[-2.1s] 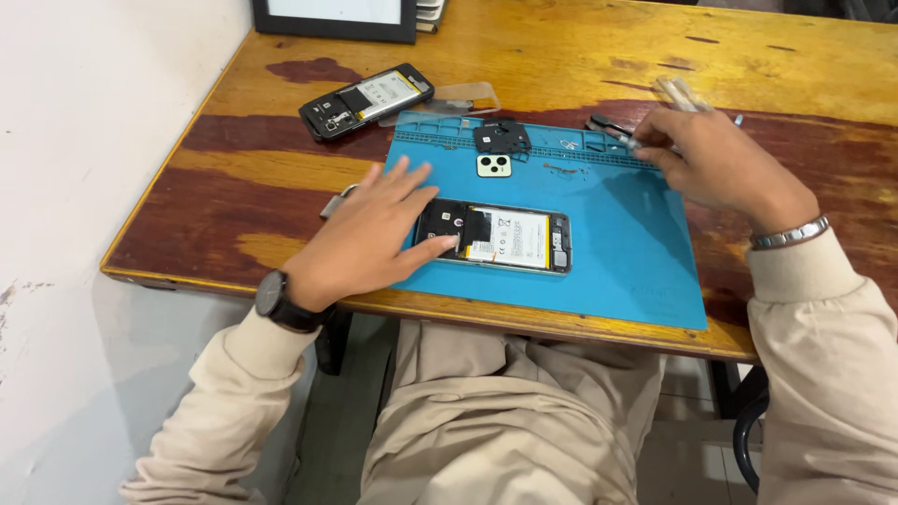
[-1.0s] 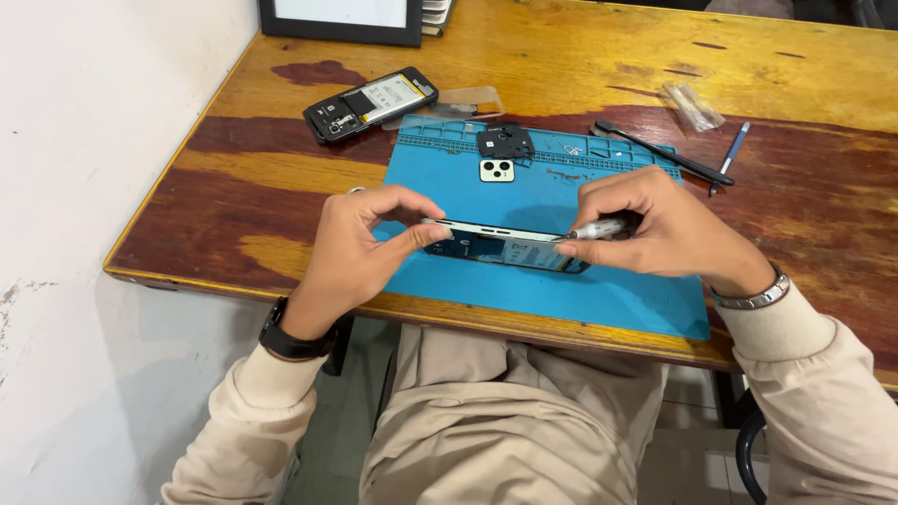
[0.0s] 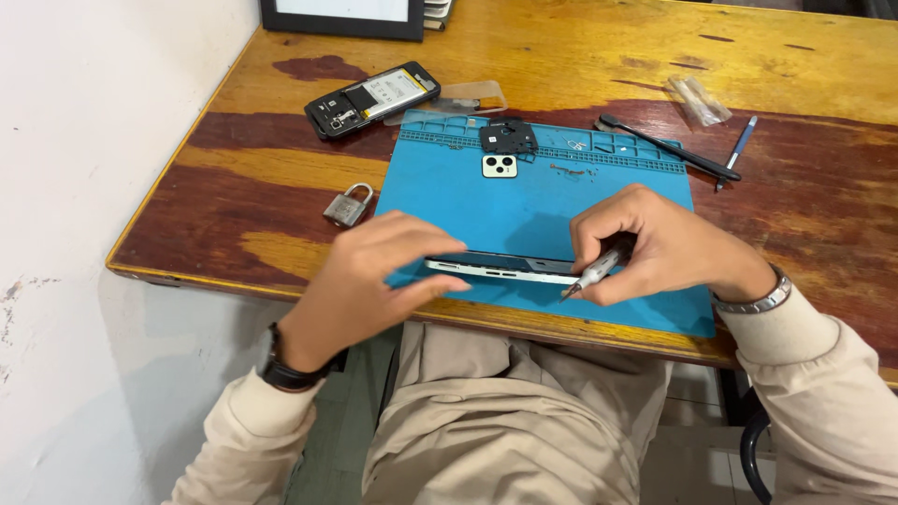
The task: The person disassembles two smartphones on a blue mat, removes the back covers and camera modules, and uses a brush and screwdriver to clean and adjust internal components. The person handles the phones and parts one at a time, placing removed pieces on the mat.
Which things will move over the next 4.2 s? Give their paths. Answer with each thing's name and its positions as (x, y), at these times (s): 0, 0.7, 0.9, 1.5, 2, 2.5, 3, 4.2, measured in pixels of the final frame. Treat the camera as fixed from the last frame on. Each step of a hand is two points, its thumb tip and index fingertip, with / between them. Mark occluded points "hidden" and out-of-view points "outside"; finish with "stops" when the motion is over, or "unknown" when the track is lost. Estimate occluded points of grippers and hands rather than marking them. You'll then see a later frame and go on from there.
opened smartphone with pale frame: (505, 268) (501, 270) (497, 265) (505, 269) (510, 267) (515, 270) (524, 257) (551, 253)
silver precision screwdriver: (599, 268) (560, 290) (549, 281) (574, 245) (558, 230) (561, 233) (552, 209) (604, 185)
left hand: (459, 287)/(454, 251) (478, 281)/(473, 272) (482, 282)/(471, 254) (482, 240)/(462, 193) (477, 229)/(485, 233) (482, 241)/(488, 237) (499, 297)/(467, 183) (566, 299)/(567, 220)
right hand: (583, 296)/(597, 281) (549, 298)/(548, 275) (543, 287)/(545, 263) (545, 248)/(542, 231) (529, 242)/(534, 244) (529, 244)/(540, 255) (528, 225)/(539, 229) (594, 204)/(603, 190)

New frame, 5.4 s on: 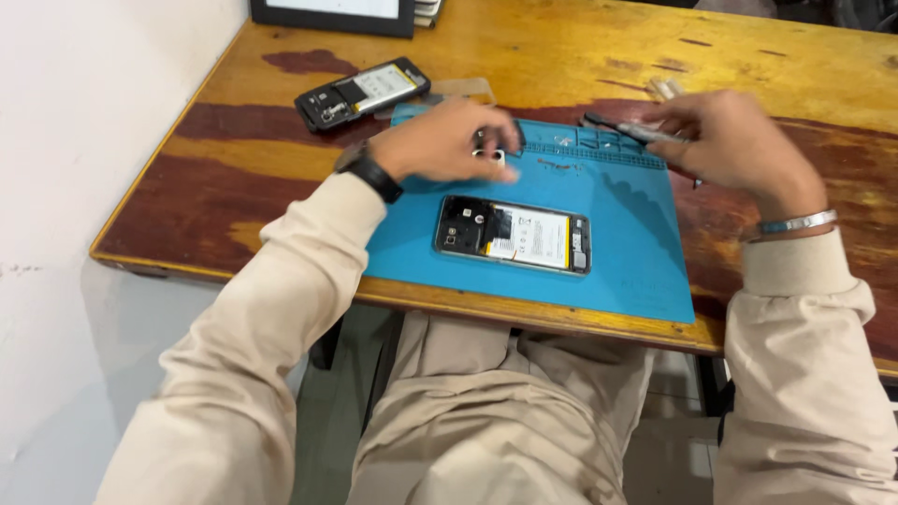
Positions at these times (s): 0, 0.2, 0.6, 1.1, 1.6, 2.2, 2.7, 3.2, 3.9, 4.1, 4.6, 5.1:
silver precision screwdriver: (651, 135) (663, 129) (676, 132) (645, 137) (619, 95) (638, 83) (639, 82) (642, 90) (602, 151) stops
left hand: (509, 182)/(507, 154) (526, 172)/(532, 160) (535, 172)/(539, 167) (554, 186)/(550, 179) (564, 117)/(555, 139) (556, 112)/(563, 134) (562, 116)/(566, 139) (584, 156)/(576, 166) (584, 180)/(574, 219) (583, 179)/(572, 220) (573, 163)/(584, 192) (571, 138)/(589, 158)
right hand: (657, 151)/(651, 122) (656, 140)/(659, 119) (663, 149)/(649, 133) (637, 160)/(639, 126) (607, 112)/(663, 49) (622, 93)/(692, 63) (622, 96)/(696, 63) (630, 107)/(688, 60) (594, 164)/(621, 113) (598, 168)/(625, 116) (602, 165)/(624, 139) (612, 165)/(637, 133)

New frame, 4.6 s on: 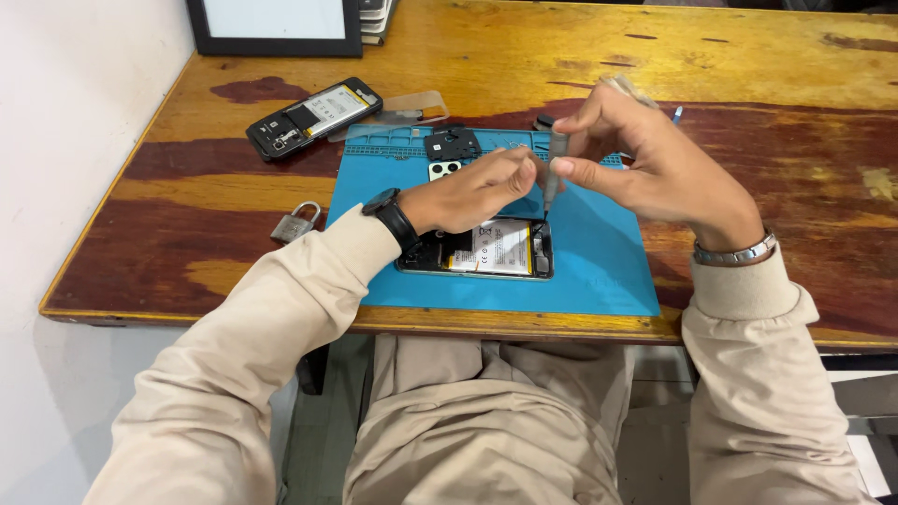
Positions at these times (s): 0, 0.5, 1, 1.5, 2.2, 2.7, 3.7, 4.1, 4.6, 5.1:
silver precision screwdriver: (554, 164) (559, 161) (561, 164) (569, 165) (560, 161) (603, 92) (593, 88) (592, 89) stops
left hand: (529, 172)/(548, 197) (524, 148)/(548, 164) (516, 173)/(520, 164) (503, 185)/(496, 178) (534, 173)/(524, 164) (524, 117)/(527, 138) (518, 116)/(533, 141) stops
right hand: (557, 172)/(575, 145) (568, 171)/(589, 137) (567, 177)/(589, 147) (574, 170)/(597, 137) (560, 171)/(571, 128) (601, 95)/(645, 62) (599, 90)/(651, 66) (598, 91)/(648, 68) stops

